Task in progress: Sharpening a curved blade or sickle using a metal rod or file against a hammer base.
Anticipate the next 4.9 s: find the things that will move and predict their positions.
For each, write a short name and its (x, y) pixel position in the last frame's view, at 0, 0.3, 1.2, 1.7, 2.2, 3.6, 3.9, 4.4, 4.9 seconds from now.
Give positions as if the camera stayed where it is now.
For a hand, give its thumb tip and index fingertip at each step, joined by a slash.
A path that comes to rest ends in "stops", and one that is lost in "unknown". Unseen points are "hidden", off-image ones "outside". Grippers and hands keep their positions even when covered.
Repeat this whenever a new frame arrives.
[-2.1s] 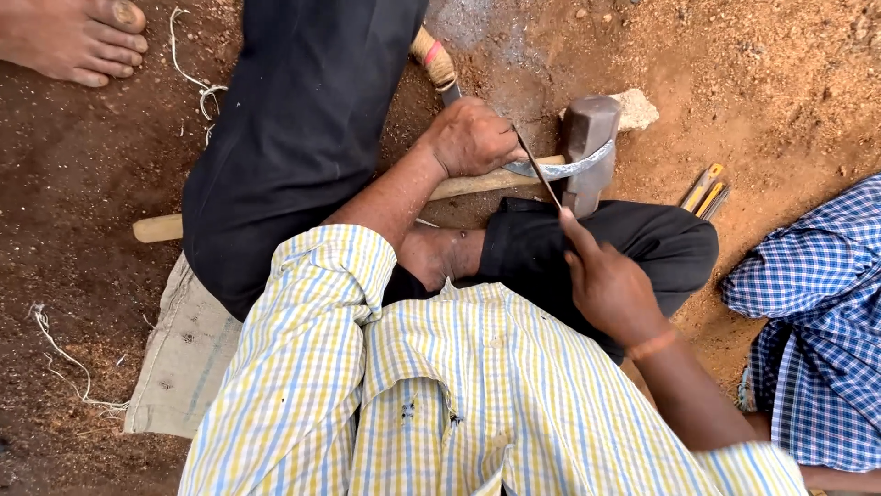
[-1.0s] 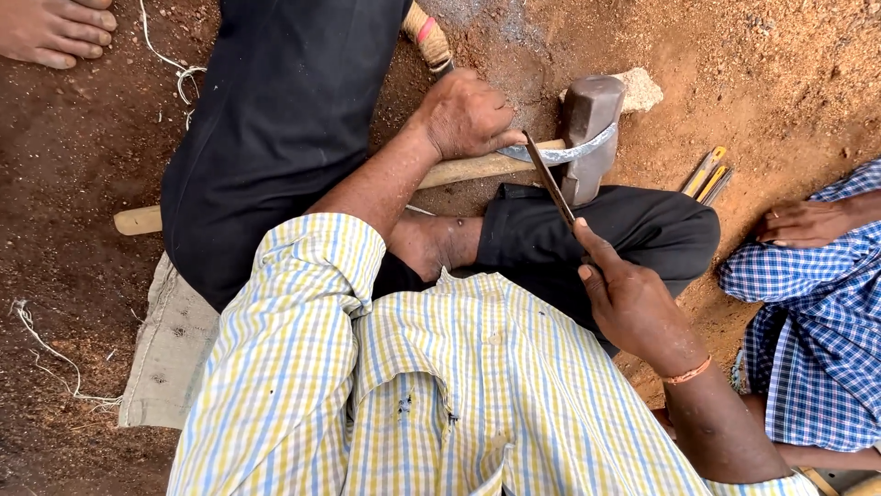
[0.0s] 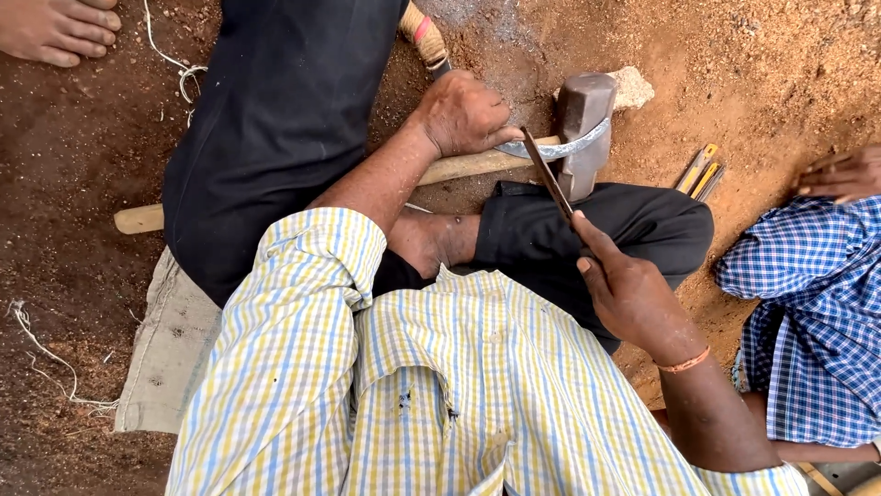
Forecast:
thin metal file: (549, 180) (522, 122) (544, 176) (534, 162) (546, 181) (515, 106) (551, 173) (519, 121) (561, 180)
left hand: (520, 138)/(487, 124) (521, 137)/(490, 125) (516, 139)/(487, 126) (517, 141)/(492, 132) (518, 138)/(491, 126) (525, 139)/(499, 127) stops
right hand: (579, 262)/(580, 210) (554, 216)/(552, 173) (572, 258)/(573, 209) (551, 229)/(549, 181) (569, 249)/(570, 199) (556, 204)/(553, 160) (580, 243)/(574, 196) (564, 211)/(561, 166) (591, 262)/(590, 213)

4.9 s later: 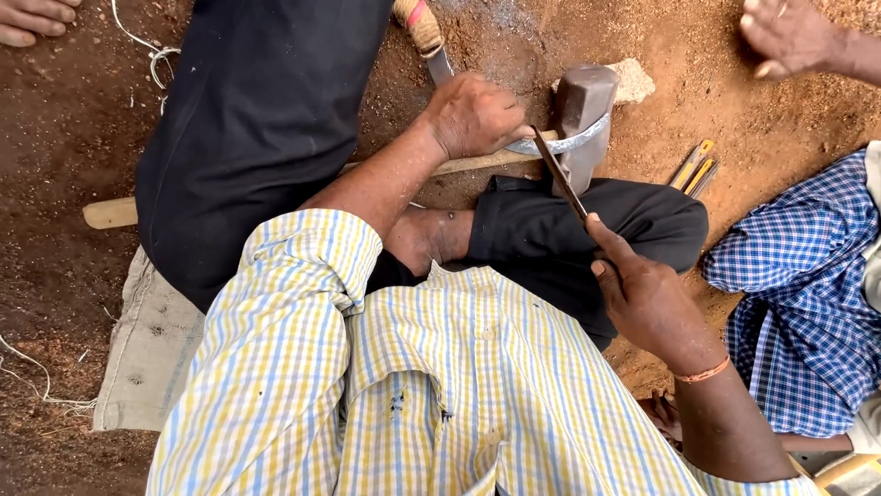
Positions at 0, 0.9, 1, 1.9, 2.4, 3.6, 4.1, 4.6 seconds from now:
thin metal file: (562, 179) (558, 170) (521, 121) (531, 169) (505, 94) (504, 107) (530, 158) (560, 172)
left hand: (532, 137)/(501, 127) (522, 41)/(489, 15) unknown
right hand: (590, 261)/(590, 212) (582, 251)/(579, 205) (563, 206)/(561, 163) (559, 242)/(558, 192) (536, 198)/(534, 149) (533, 198)/(534, 152) (548, 241)/(550, 191) (581, 244)/(586, 190)

